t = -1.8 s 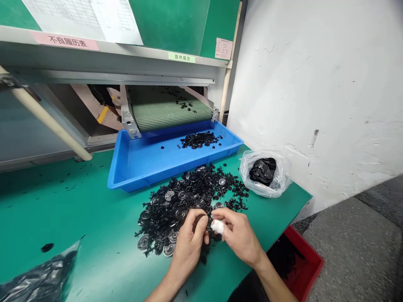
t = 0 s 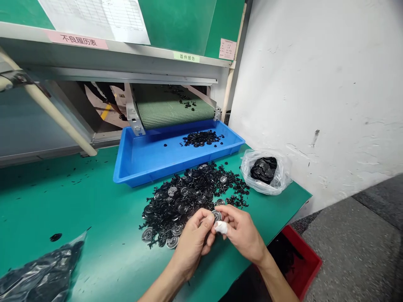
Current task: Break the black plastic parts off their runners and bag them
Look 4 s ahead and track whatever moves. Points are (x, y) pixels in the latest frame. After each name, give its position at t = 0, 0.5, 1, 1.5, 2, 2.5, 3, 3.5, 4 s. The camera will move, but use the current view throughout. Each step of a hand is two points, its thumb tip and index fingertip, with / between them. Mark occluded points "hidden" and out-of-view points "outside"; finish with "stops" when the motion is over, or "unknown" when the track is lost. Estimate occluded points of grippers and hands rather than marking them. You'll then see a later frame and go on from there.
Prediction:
handful of black plastic discs: (204, 234) (201, 229) (199, 223) hidden hidden hidden hidden (206, 221) (199, 226)
round black plastic part: (217, 216) (212, 225) hidden hidden hidden hidden hidden hidden hidden
round black plastic part: hidden hidden hidden hidden (212, 209) (216, 214) (216, 217) (209, 209) hidden
left hand: (214, 213)/(213, 224) (212, 214)/(212, 231) (198, 201)/(203, 207) (204, 203)/(208, 207) (207, 206)/(208, 216) (215, 212)/(215, 225) (213, 212)/(212, 228) (208, 206)/(211, 215) (204, 204)/(205, 213)
right hand: (218, 221)/(212, 213) (214, 220)/(208, 222) (232, 182)/(218, 180) (227, 185)/(219, 178) (217, 208)/(209, 204) (221, 210)/(215, 208) (215, 220)/(209, 215) (224, 203)/(213, 199) (228, 183)/(221, 181)

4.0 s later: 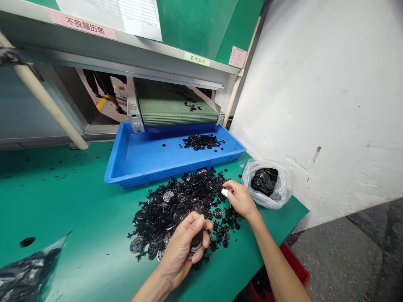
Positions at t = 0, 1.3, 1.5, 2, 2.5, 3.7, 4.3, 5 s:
handful of black plastic discs: (196, 240) (199, 229) (192, 233) (195, 240) (201, 234) (191, 235) (194, 237) (195, 227)
left hand: (204, 216)/(203, 225) (204, 213)/(208, 212) (197, 210)/(202, 213) (205, 214)/(206, 214) (209, 229)/(212, 230) (202, 213)/(198, 214) (203, 216)/(202, 213) (211, 217)/(207, 226)
right hand: (228, 192)/(221, 189) (232, 195)/(220, 190) (229, 189)/(222, 186) (229, 203)/(216, 199) (216, 228)/(211, 220) (230, 214)/(218, 212) (226, 212)/(218, 212) (226, 213)/(213, 212)

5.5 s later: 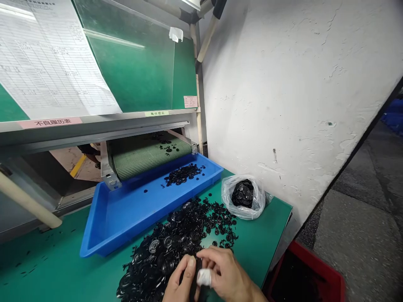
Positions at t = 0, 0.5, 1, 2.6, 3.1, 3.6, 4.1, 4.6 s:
handful of black plastic discs: (190, 282) (198, 293) outside hidden hidden hidden hidden hidden
right hand: (202, 269)/(194, 266) (202, 262)/(199, 270) (203, 232)/(190, 231) (206, 237)/(194, 236) (213, 226)/(200, 220) (206, 227)/(200, 220) (201, 280)/(190, 279) (201, 297)/outside

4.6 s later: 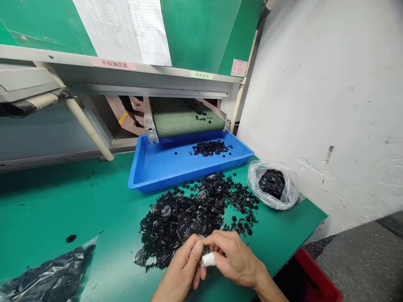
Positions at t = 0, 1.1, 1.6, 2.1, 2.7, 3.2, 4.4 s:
handful of black plastic discs: hidden hidden hidden hidden (190, 228) (186, 236) (195, 244)
left hand: (206, 240)/(204, 265) (193, 226)/(195, 238) (204, 235)/(208, 241) (204, 239)/(202, 259) (190, 222)/(196, 222) (192, 225)/(193, 223) (209, 236)/(209, 240)
right hand: (218, 254)/(202, 252) (225, 204)/(223, 205) (206, 238)/(201, 237) (211, 250)/(202, 249) (209, 197)/(200, 196) (205, 201)/(200, 195) (210, 221)/(207, 228)

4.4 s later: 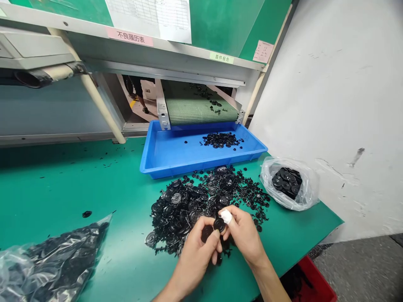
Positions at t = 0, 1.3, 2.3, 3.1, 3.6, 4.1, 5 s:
handful of black plastic discs: (207, 233) (180, 227) hidden (197, 224) (202, 239) (205, 231) hidden
left hand: (221, 227)/(220, 231) (183, 208)/(188, 210) (214, 235)/(208, 254) (201, 209)/(206, 205) (214, 217)/(215, 221) (218, 222)/(218, 220) (228, 252)/(218, 276)
right hand: (221, 213)/(217, 219) (207, 190)/(195, 190) (222, 245)/(217, 245) (234, 205)/(220, 199) (230, 206)/(226, 199) (225, 220)/(228, 217) (234, 261)/(229, 274)

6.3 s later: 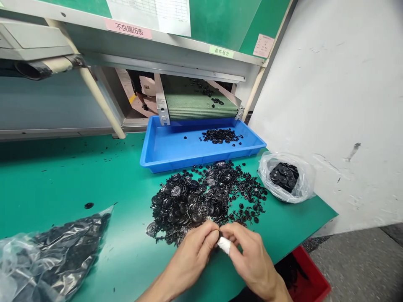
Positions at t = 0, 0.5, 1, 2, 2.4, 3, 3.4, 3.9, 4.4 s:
handful of black plastic discs: (196, 227) (203, 228) (210, 228) (206, 228) (206, 227) (207, 226) (204, 222) (199, 223) (197, 227)
left hand: (219, 232)/(220, 247) (219, 239)/(220, 250) (212, 215)/(217, 219) (221, 220)/(221, 225) (219, 224)/(222, 227) (219, 218)/(219, 226) (216, 215)/(217, 212) (210, 211)/(213, 216) (203, 205)/(204, 203)
right hand: (229, 242)/(218, 241) (230, 247)/(222, 249) (232, 212)/(219, 209) (223, 220)/(221, 212) (221, 218)/(216, 216) (228, 207)/(221, 204) (228, 195)/(219, 195) (233, 194)/(226, 198) (228, 196)/(216, 194)

